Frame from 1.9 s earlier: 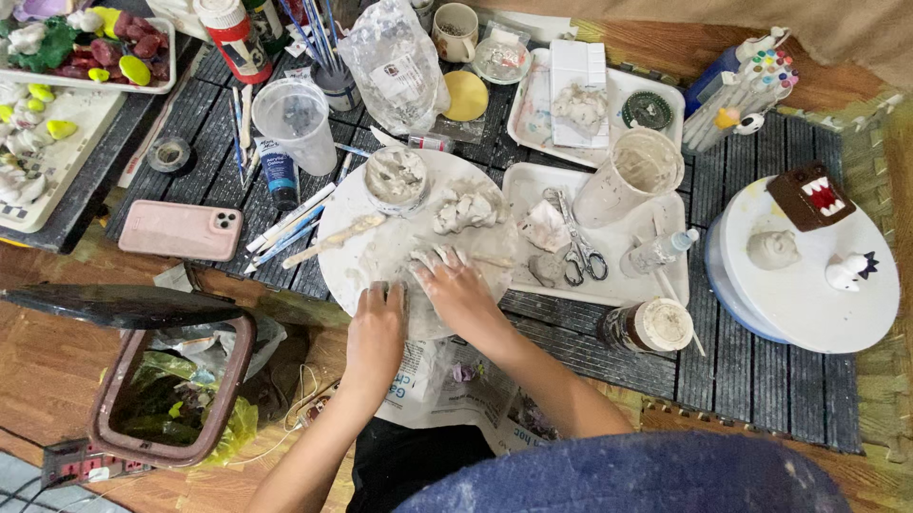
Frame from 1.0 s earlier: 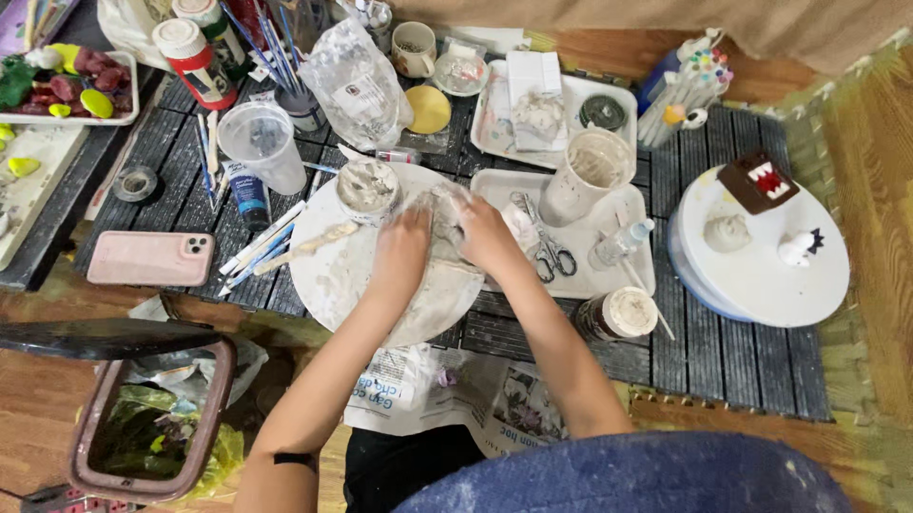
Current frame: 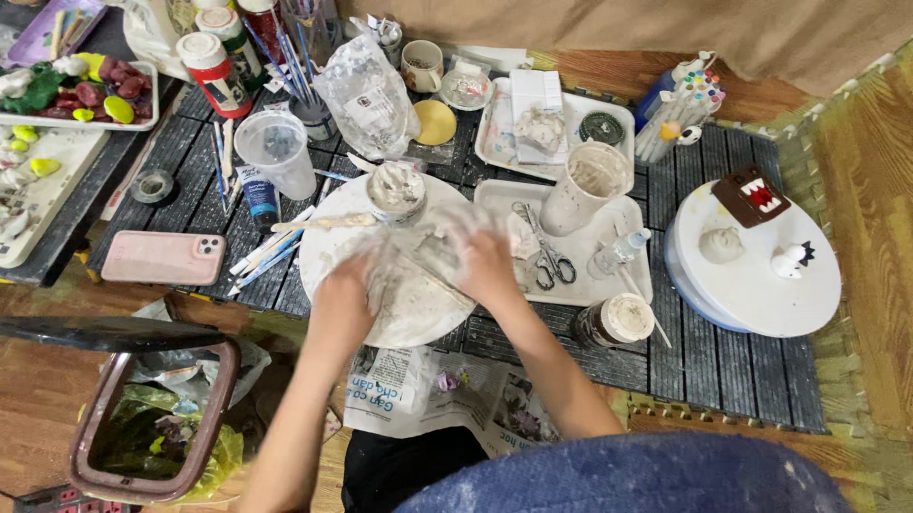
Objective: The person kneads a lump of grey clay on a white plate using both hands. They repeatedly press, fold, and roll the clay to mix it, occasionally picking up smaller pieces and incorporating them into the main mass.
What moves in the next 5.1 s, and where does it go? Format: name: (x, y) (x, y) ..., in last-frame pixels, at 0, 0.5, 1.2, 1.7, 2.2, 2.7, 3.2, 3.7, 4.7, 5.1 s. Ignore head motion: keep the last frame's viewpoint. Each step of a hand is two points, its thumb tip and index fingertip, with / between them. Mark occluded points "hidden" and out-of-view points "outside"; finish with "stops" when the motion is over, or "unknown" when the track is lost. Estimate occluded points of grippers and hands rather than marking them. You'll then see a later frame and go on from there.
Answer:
grey clay lump: (448, 245) (428, 246) (431, 245) (485, 247) (473, 249) (466, 248) (458, 239) (478, 240) (453, 240) (430, 238)
thin wooden sculpting stick: (439, 282) (439, 282) (439, 282) (406, 268) (346, 232) hidden hidden hidden hidden hidden
left hand: (381, 283)/(375, 248) (385, 310)/(366, 274) (393, 311)/(374, 281) (433, 330)/(448, 302) (327, 240)/(332, 236) (272, 200)/(256, 187) (329, 244)/(302, 209) (337, 272)/(329, 245) (350, 287)/(324, 252) (348, 280)/(331, 247)
right hand: (429, 254)/(434, 217) (418, 252)/(415, 230) (421, 255)/(411, 229) (482, 252)/(489, 220) (457, 254)/(466, 232) (449, 251)/(462, 223) (442, 242)/(449, 211) (473, 235)/(481, 222) (461, 247)/(460, 202) (412, 243)/(422, 219)

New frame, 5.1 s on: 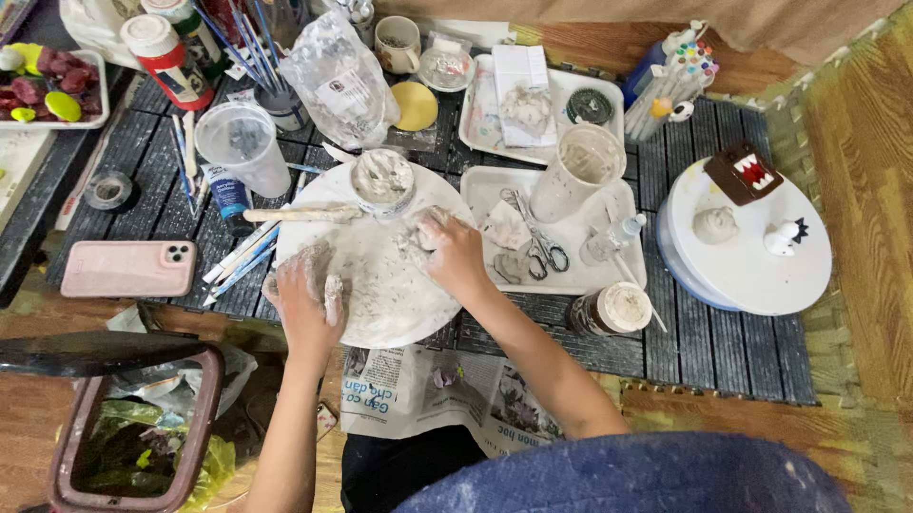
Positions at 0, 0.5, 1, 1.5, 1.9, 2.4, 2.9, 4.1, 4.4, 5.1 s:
grey clay lump: (424, 237) (421, 231) (443, 232) stops
large grey clay lump: (525, 108) (525, 108) (525, 108) (547, 105) (535, 110) (526, 98) (409, 195) (436, 273) (441, 285) (338, 296)
left hand: (338, 285)/(318, 251) (344, 285)/(325, 254) (354, 293)/(324, 255) (375, 308)/(351, 268) (386, 318)/(350, 287) (390, 319)/(355, 286) (393, 270)/(344, 228) (425, 362)/(394, 281) (364, 319)/(350, 298) (341, 324)/(311, 295)
right hand: (405, 243)/(414, 217) (418, 227)/(411, 206) (500, 166)/(509, 130) (532, 107)/(535, 93) (523, 112)/(532, 91) (514, 93)/(529, 66) (422, 179)/(426, 149) (442, 282)/(447, 230) (459, 285)/(441, 254) (419, 302)/(427, 249)

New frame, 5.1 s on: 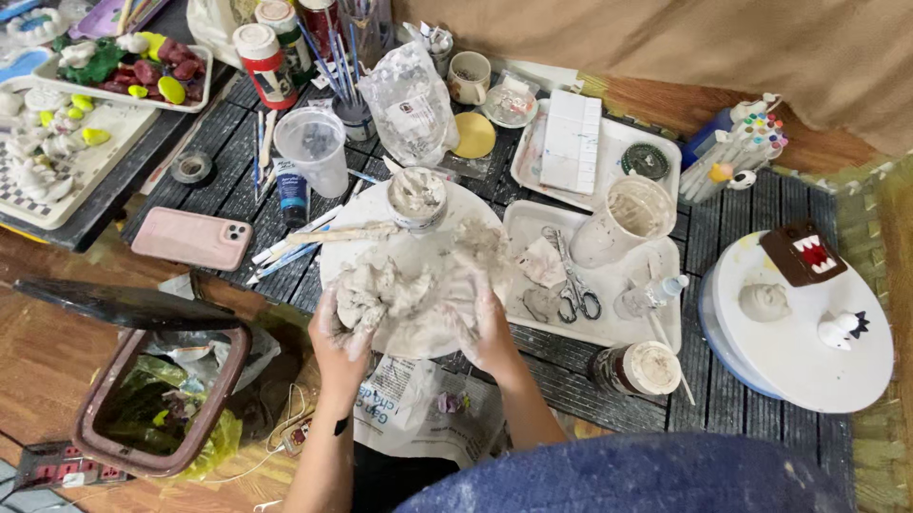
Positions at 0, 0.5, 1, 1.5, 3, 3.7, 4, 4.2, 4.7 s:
large grey clay lump: (374, 291) (402, 309) (420, 304) (421, 313) (422, 311) (420, 316) stops
left hand: (371, 315)/(351, 283) (377, 310)/(354, 288) (416, 330)/(390, 274) (421, 324)/(405, 297) (412, 326)/(398, 293) (414, 334)/(401, 303) (397, 321)/(390, 300) stops
right hand: (447, 310)/(463, 261) (438, 317)/(433, 301) (450, 321)/(447, 285) (447, 318)/(444, 304) (449, 307)/(448, 288) (456, 316)/(454, 303) (448, 322)/(455, 291) (459, 318)/(450, 300) (463, 313)/(463, 294)

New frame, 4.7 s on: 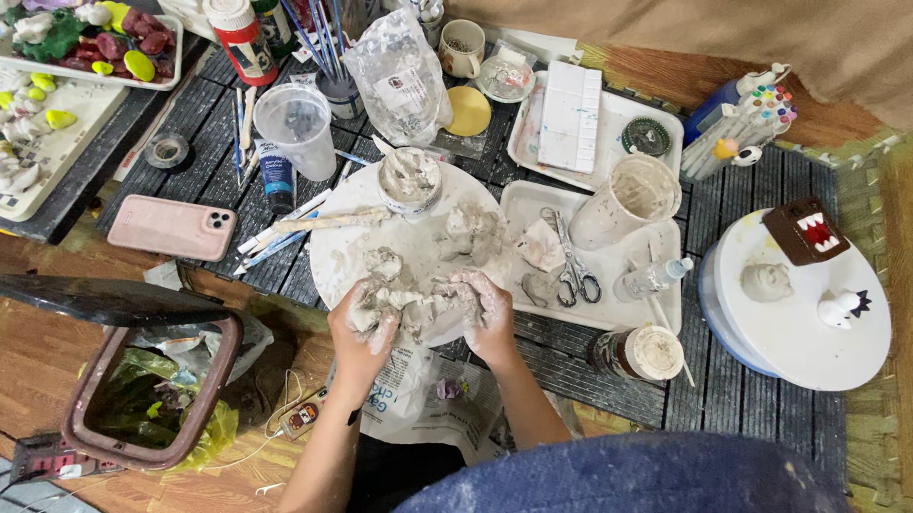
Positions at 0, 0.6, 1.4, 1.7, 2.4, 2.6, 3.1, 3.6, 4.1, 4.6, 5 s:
large grey clay lump: (411, 304) (408, 305) (401, 303) (417, 299) (418, 297) (420, 293) (420, 294) (476, 277) (483, 271) (473, 266) (478, 274)
left hand: (394, 313)/(384, 285) (394, 313)/(386, 284) (396, 315)/(388, 289) (415, 326)/(406, 286) (420, 273)/(421, 265) (429, 273)/(413, 274) (386, 272)/(360, 226) (383, 290)/(373, 264) (400, 302)/(381, 270) (404, 301)/(398, 269) (410, 301)/(392, 265)
right hand: (461, 296)/(462, 277) (463, 295)/(481, 281) (466, 293)/(466, 278) (451, 305)/(447, 262) (416, 317)/(411, 294) (425, 308)/(429, 267) (405, 310)/(413, 285) (444, 270)/(470, 255) (460, 271)/(479, 243) (452, 263)/(466, 241) (627, 270)/(578, 206)

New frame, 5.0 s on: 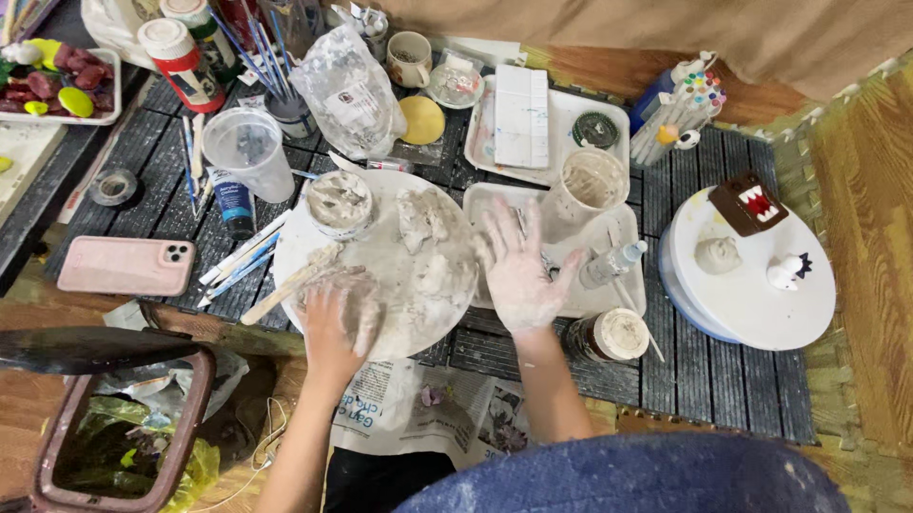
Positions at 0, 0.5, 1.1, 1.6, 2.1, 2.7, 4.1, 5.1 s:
large grey clay lump: (442, 276) (446, 275) (443, 297) (430, 288) (413, 306) (420, 298) (390, 308) (370, 318)
left hand: (377, 312)/(355, 278) (451, 291)/(455, 251) (458, 323)/(437, 238) (379, 316)/(381, 281) (406, 322)/(395, 282) (460, 320)/(409, 246) (389, 282)/(381, 293) (348, 314)/(326, 279)
right hand: (580, 255)/(528, 199) (574, 255)/(521, 215) (447, 314)/(443, 265) (423, 300)/(421, 267) (425, 331)/(445, 267) (412, 359)/(398, 331) (396, 316)/(403, 294) (372, 339)/(364, 288)

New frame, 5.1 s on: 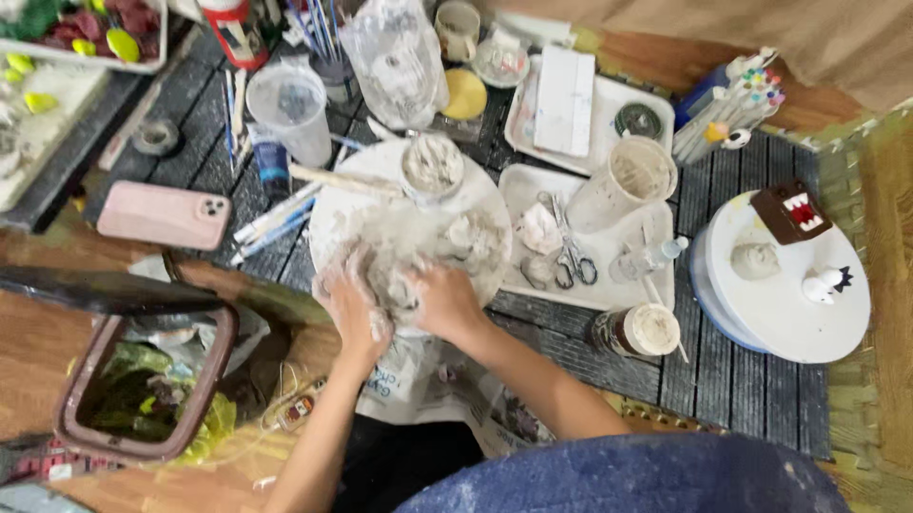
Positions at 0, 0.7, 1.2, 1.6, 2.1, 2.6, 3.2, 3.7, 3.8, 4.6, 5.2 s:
large grey clay lump: (401, 289) (457, 279) (441, 285) (455, 290) (487, 254) (526, 248) (506, 288) (508, 285) (514, 286) (480, 279) (533, 291)
left hand: (382, 283)/(362, 245) (463, 303)/(437, 256) (456, 292)/(442, 266) (473, 350)/(451, 257) (439, 307)/(418, 268) (416, 298)/(392, 263) (530, 292)/(508, 279) (508, 291)/(500, 293) (516, 299)/(502, 283) (448, 246)/(468, 248) (540, 366)/(523, 270)
right hand: (399, 311)/(396, 258) (547, 301)/(538, 256) (549, 288)/(518, 251) (451, 314)/(464, 276) (478, 246)/(480, 248) (580, 277)/(549, 237) (541, 279)/(508, 257) (532, 277)/(514, 297) (562, 283)/(527, 291) (610, 284)/(562, 252) (548, 302)/(531, 245)

